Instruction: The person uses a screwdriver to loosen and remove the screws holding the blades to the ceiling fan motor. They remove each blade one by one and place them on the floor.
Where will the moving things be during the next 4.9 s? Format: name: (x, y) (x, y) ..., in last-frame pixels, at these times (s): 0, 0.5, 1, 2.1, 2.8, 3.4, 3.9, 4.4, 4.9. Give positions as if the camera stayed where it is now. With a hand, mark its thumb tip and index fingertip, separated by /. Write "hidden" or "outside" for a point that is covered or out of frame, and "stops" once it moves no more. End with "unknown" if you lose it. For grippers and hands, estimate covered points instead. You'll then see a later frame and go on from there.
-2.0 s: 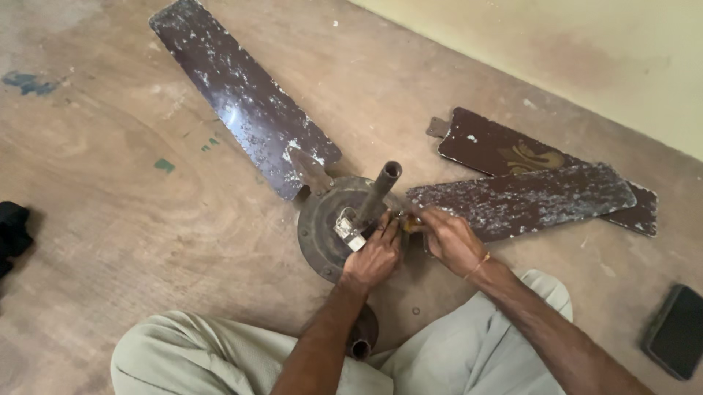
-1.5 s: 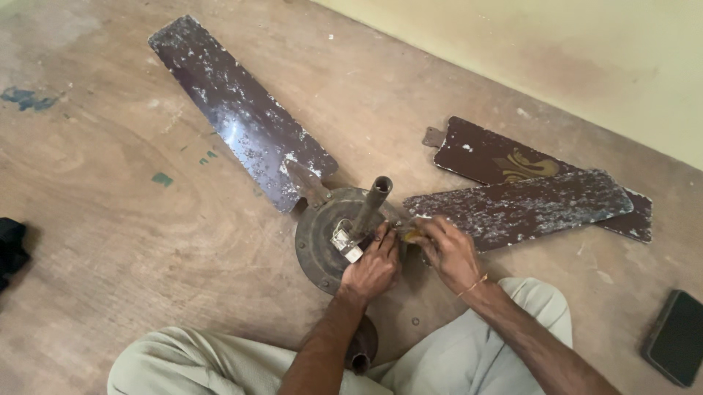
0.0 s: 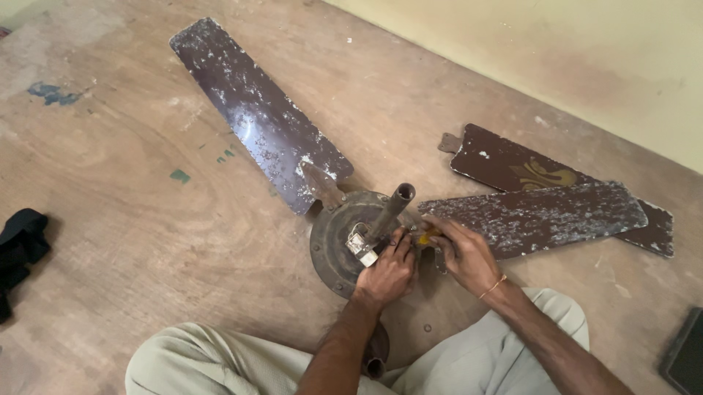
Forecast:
right hand: (441, 239)/(426, 214) (438, 244)/(419, 221) (424, 228)/(425, 219) (423, 230)/(416, 216) (415, 229)/(410, 222) (418, 227)/(410, 219) (425, 234)/(411, 219) (418, 227)/(411, 217) (424, 232)/(407, 217)

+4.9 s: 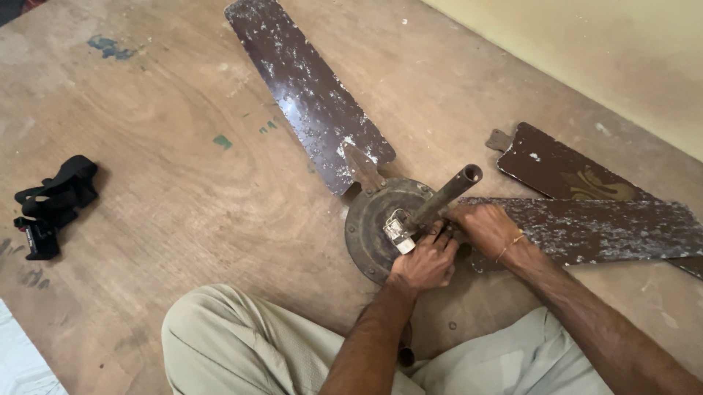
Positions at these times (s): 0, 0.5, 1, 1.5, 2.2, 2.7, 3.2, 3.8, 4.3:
small yellow screwdriver: hidden hidden (460, 211) (461, 207) (484, 214) hidden hidden hidden hidden
right hand: (463, 228)/(447, 210) (461, 226)/(450, 213) (448, 207)/(444, 202) (449, 208)/(448, 202) (464, 218)/(461, 210) (466, 241)/(460, 231) stops

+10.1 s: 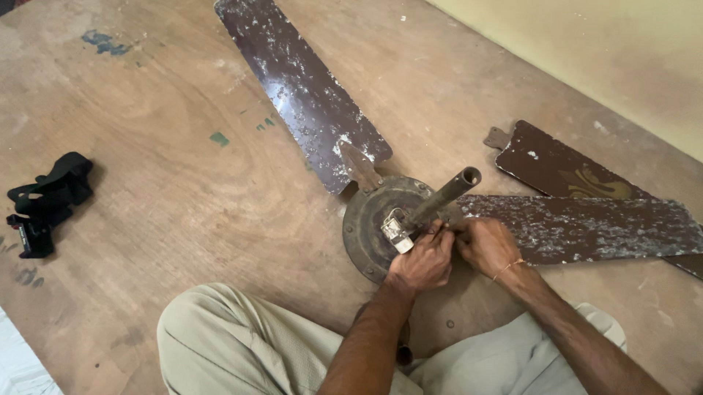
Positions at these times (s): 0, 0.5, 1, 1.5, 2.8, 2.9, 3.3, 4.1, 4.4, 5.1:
small yellow screwdriver: hidden hidden hidden hidden (471, 225) (478, 221) (481, 206) hidden hidden hidden
right hand: (464, 243)/(453, 228) (461, 241)/(456, 228) (462, 242)/(454, 227) (463, 239)/(453, 226) (468, 229)/(459, 220) (468, 222)/(463, 212) (464, 205)/(462, 201) (441, 201)/(431, 193) (447, 203)/(432, 193) (448, 202)/(435, 186)

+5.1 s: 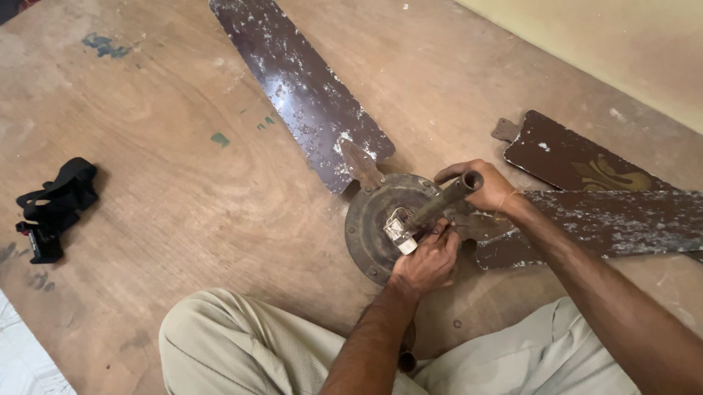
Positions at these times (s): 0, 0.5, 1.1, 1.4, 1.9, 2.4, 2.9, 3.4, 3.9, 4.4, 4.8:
brown fan blade with chipped paint: (593, 224) (593, 224) (597, 223) (603, 223) (618, 220) (655, 227) (698, 166) (670, 182) (625, 194) stops
small yellow screwdriver: hidden hidden hidden hidden hidden hidden (679, 202) (602, 190) (563, 197) (568, 203) (562, 207)
right hand: (453, 198)/(439, 181) (482, 226)/(478, 198) (488, 197)/(494, 190) (494, 192)/(495, 185) (511, 206)/(510, 183) (560, 204)/(552, 188) (590, 195)/(571, 163) (536, 174)/(536, 162) (513, 176)/(514, 166) (520, 177)/(518, 154) (511, 178)/(516, 157)

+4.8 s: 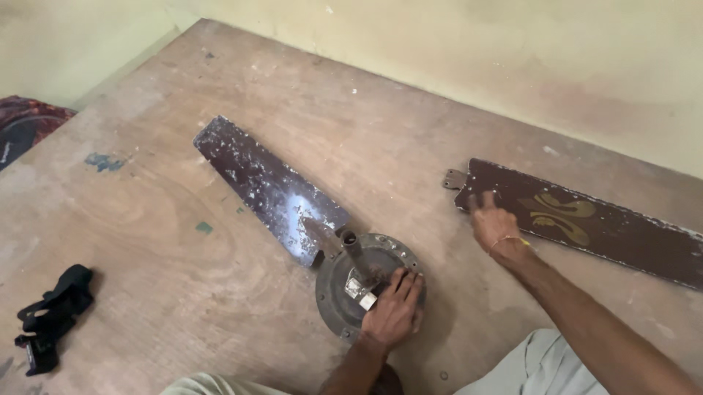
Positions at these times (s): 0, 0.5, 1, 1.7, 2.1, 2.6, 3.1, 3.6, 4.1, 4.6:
small yellow screwdriver: (525, 242) hidden hidden hidden hidden hidden (500, 275) (498, 270) (497, 276) (497, 282)
left hand: (416, 307)/(418, 274) (419, 309)/(418, 274) (424, 307)/(419, 273) (428, 307)/(423, 275) (426, 318)/(418, 273) (427, 319)/(418, 278) (428, 305)/(419, 277) (428, 306)/(418, 265) (427, 307)/(416, 261) (421, 301)/(417, 274)
right hand: (472, 221)/(474, 201) (413, 257)/(408, 242) (417, 254)/(414, 246) (411, 249)/(407, 238) (437, 266)/(431, 258) (448, 276)/(431, 270) (448, 277)/(433, 268) (440, 275)/(446, 271) (436, 281)/(427, 267) (432, 278)/(428, 267)

